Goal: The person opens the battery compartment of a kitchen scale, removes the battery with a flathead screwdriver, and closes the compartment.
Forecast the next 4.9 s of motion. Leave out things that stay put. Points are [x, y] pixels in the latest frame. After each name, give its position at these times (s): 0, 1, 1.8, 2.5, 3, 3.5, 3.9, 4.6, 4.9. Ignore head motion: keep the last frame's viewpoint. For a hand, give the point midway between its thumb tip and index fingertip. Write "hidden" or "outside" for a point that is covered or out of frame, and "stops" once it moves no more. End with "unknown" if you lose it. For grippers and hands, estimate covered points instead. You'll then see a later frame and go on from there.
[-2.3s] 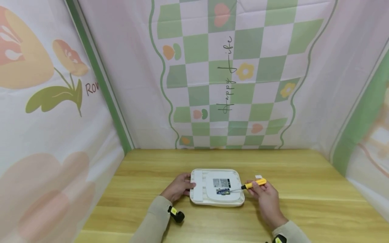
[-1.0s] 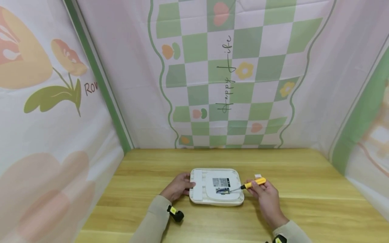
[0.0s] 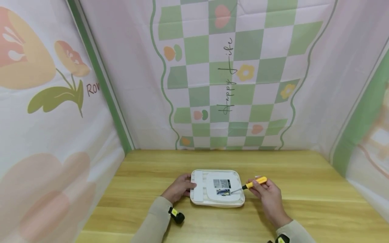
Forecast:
yellow-handled flathead screwdriver: [248, 186] [250, 181] [249, 174] [250, 171] [249, 173] [251, 172] [256, 170] [265, 166] [266, 164]
right hand: [262, 180] [262, 173] [264, 171] [265, 173] [262, 172] [263, 172] [269, 171] [277, 167] [279, 165]

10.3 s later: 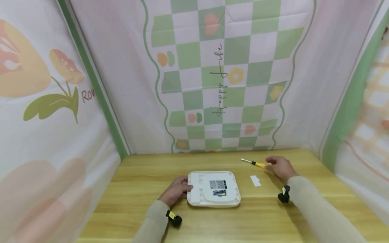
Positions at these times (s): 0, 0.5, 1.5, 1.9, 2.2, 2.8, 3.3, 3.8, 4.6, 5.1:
right hand: [273, 163] [267, 163] [259, 165] [256, 168] [254, 170] [250, 174] [248, 177] [244, 182] [240, 185] [238, 186]

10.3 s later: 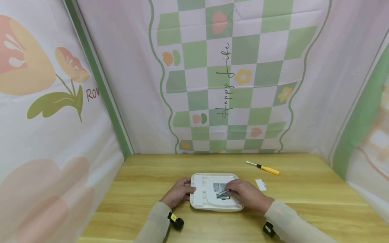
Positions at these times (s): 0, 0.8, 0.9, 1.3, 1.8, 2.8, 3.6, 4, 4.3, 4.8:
small blue battery: [224, 193] [224, 190] [224, 190] [227, 185] [232, 180] [242, 174] [245, 171] stops
right hand: [234, 192] [235, 189] [235, 189] [238, 184] [242, 180] [251, 174] [253, 171] stops

